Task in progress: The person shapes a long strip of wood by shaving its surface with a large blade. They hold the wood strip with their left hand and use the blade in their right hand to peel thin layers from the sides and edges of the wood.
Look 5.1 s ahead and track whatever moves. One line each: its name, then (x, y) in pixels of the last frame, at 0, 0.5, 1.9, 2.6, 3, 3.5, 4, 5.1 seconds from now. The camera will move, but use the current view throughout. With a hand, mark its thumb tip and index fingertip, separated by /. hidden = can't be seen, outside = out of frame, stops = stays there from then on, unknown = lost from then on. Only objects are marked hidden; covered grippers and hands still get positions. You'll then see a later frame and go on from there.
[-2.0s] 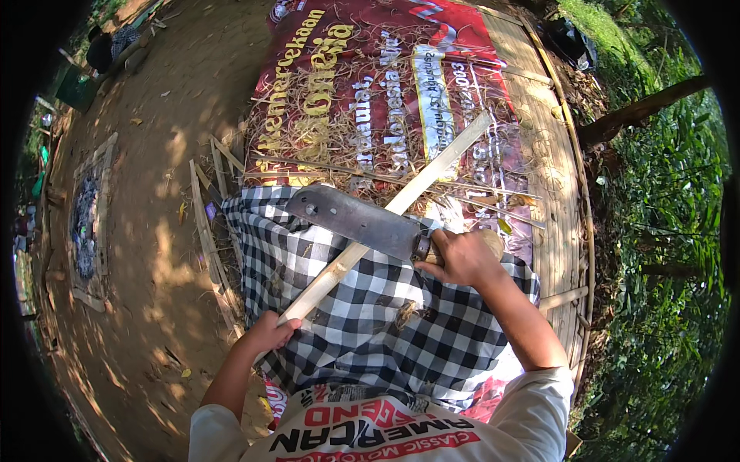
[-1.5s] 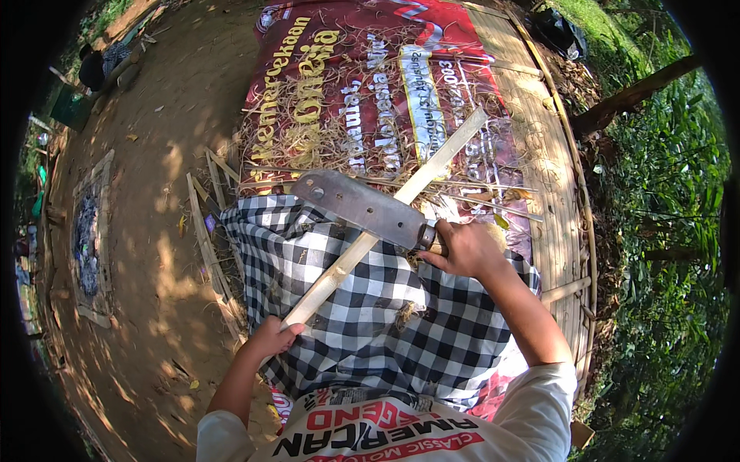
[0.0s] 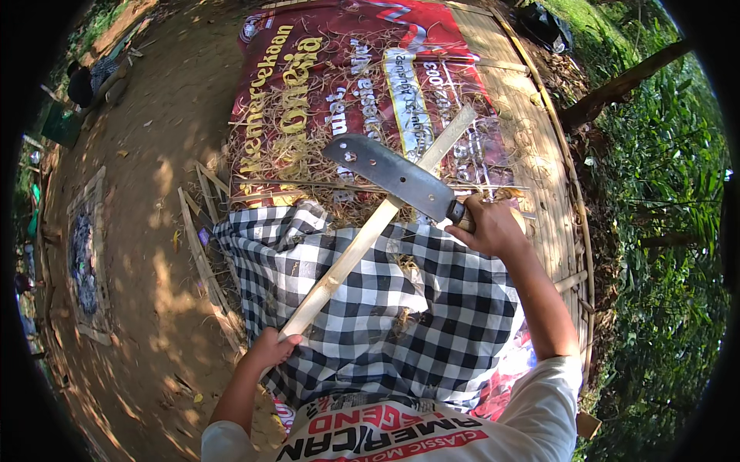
long thin bamboo strip: (363, 241) (366, 242) (377, 241) (366, 237) (353, 256) (358, 258) (348, 272) (358, 256)
large machete with wooden handle: (410, 185) (406, 185) (480, 152) (524, 182) (376, 227) (335, 294) (371, 249) (393, 235)
right hand: (447, 231)/(469, 212) (444, 226)/(467, 210) (500, 200)/(521, 193) (516, 233)/(524, 238) (414, 289)/(436, 272) (377, 329)/(397, 302) (405, 291)/(430, 268) (432, 267)/(455, 249)

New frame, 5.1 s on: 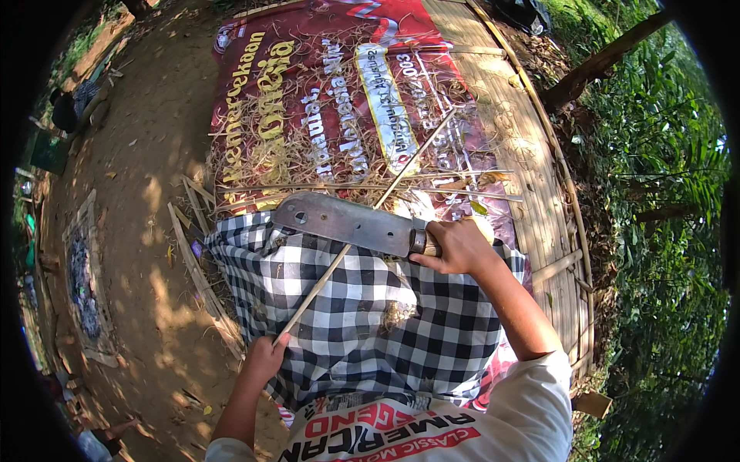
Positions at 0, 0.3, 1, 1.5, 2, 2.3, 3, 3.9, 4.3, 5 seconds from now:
long thin bamboo strip: (343, 253) (360, 242) (362, 244) (355, 239) (335, 222) (308, 235) (311, 234) (346, 236) (343, 239) (350, 248)
large machete with wooden handle: (372, 229) (448, 160) (446, 150) (407, 162) (466, 123) (433, 141) (349, 202) (473, 201) (430, 211) (445, 219)
left hand: (288, 336)/(277, 352) (291, 334)/(277, 350) (293, 333)/(274, 352) (288, 340)/(276, 354) (284, 341)/(280, 354) (281, 342)/(280, 359) (270, 324)/(261, 341) (265, 310)/(257, 313) stops
right hand: (415, 257)/(437, 236) (466, 205)/(486, 194) (468, 193)/(490, 188) (449, 199)/(471, 183) (464, 159)/(470, 169) (426, 195)/(433, 199) (412, 241)/(416, 211) (459, 265)/(448, 271) (431, 287)/(426, 293) (440, 289)/(432, 294)

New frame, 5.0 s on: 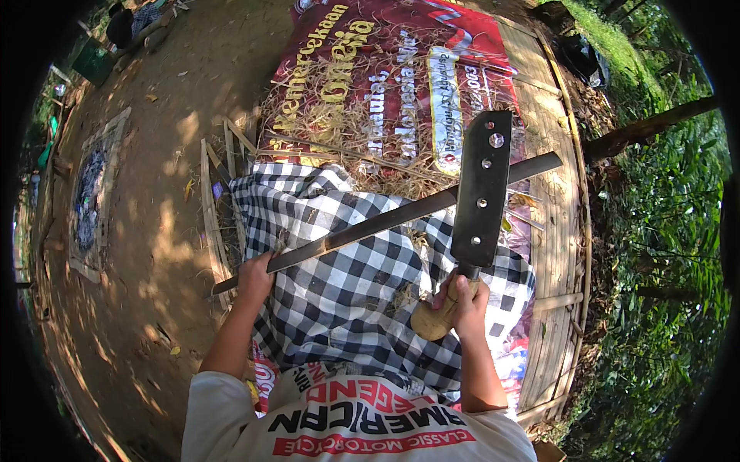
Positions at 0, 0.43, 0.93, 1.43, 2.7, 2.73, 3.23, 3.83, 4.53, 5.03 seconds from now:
long thin bamboo strip: (376, 225) (374, 232) (371, 214) (367, 219) (371, 211) (371, 205) (329, 200) (286, 193) (352, 186) (367, 191)
large machete with wooden handle: (480, 215) (498, 214) (437, 221) (406, 219) (360, 256) (360, 251) (367, 250) (344, 262) (418, 221) (358, 240)
left hand: (274, 260)/(269, 262) (268, 266)/(263, 256) (273, 264)/(273, 262) (280, 266)/(278, 263) (277, 263)/(277, 260) (279, 262)/(279, 260) (275, 260)/(277, 254) (238, 264)/(236, 265) (257, 266)/(263, 257) (266, 267)/(268, 259)
right hand: (459, 277)/(450, 282) (498, 274)/(467, 280) (454, 287)/(434, 294) (431, 288)/(422, 295) (383, 306)/(381, 316) (386, 303)/(383, 314) (369, 309)/(371, 319) (349, 317)/(353, 316) (415, 279)/(401, 296) (369, 294)/(368, 306)

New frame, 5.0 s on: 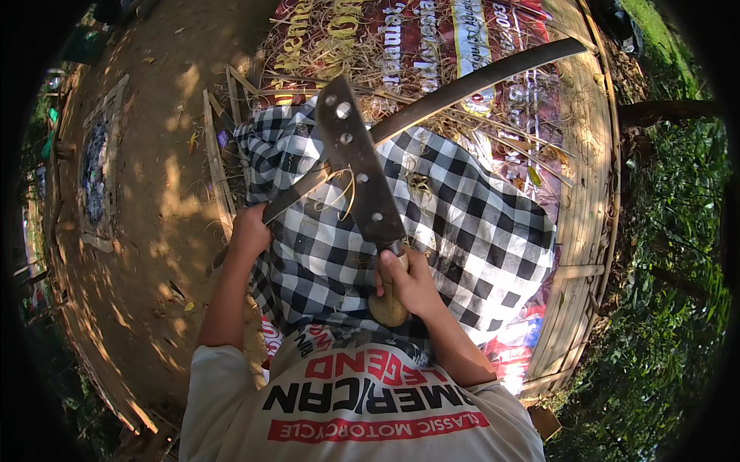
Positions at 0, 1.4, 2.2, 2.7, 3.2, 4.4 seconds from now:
long thin bamboo strip: (380, 132) (343, 142) (421, 67) (415, 108) (432, 164) (429, 171)
large machete with wooden handle: (368, 191) (322, 219) (391, 144) (539, 113) (543, 130) (541, 136)
left hand: (268, 220)/(270, 211) (268, 220)/(274, 209) (347, 178)/(322, 170) (361, 165)/(340, 173) (362, 187)/(357, 192) (168, 156)/(165, 183)
right hand: (379, 255)/(379, 267) (358, 258)/(365, 276) (398, 227)/(388, 245) (481, 173)/(476, 178) (488, 153)/(489, 146) (478, 161)/(480, 144)

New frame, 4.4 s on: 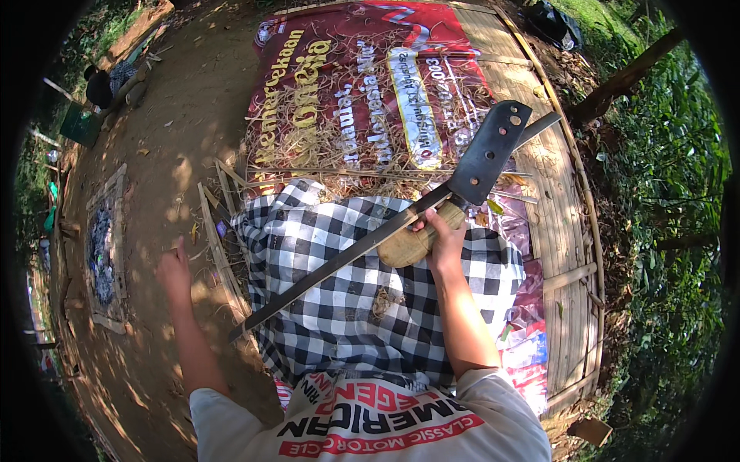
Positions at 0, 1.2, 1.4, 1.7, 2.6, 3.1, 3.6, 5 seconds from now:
long thin bamboo strip: (390, 229) (358, 199) (350, 215) (352, 216) (347, 219) (344, 221) (357, 203) (355, 220)
large machete with wooden handle: (478, 171) (423, 179) (384, 211) (406, 199) (422, 179) (378, 195) (538, 147) (552, 148)
left hand: (178, 241)/(176, 264) (302, 294)/(290, 298) (299, 302)/(288, 308) (291, 313)/(283, 317) (287, 312)/(283, 314) (286, 314)/(282, 315) (288, 309)/(284, 315) (299, 307)/(283, 315)
right hand: (427, 209)/(429, 195) (443, 260)/(460, 250) (424, 266)/(447, 242) (442, 241)/(462, 217) (453, 207)/(477, 194) (417, 214)/(443, 196) (536, 170)/(542, 189) (538, 178)/(541, 190)

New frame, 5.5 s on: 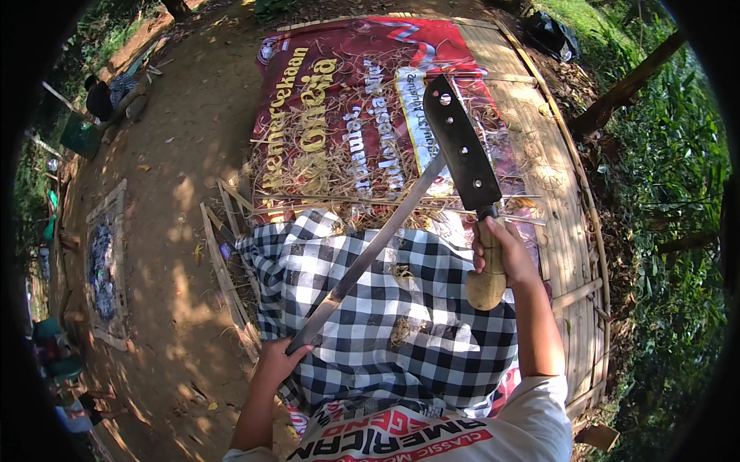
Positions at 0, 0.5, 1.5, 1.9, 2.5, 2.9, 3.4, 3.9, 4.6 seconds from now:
long thin bamboo strip: (365, 258) (367, 269) (368, 273) (369, 272) (361, 275) (366, 277) (361, 277) (366, 285) (361, 280)
large machete with wooden handle: (469, 167) (466, 190) (489, 180) (486, 209) (391, 268) (452, 223) (418, 255) (434, 253) (456, 254)
left hand: (310, 348)/(296, 348) (297, 345)/(288, 346) (300, 343)/(288, 339) stops
right hand: (489, 215)/(480, 233) (488, 233)/(473, 238) (510, 251)/(507, 248) (487, 278)/(487, 270) (432, 316)/(429, 302) (461, 292)/(464, 282) (445, 320)/(444, 309) (446, 328)/(453, 311) (465, 323)/(471, 308)

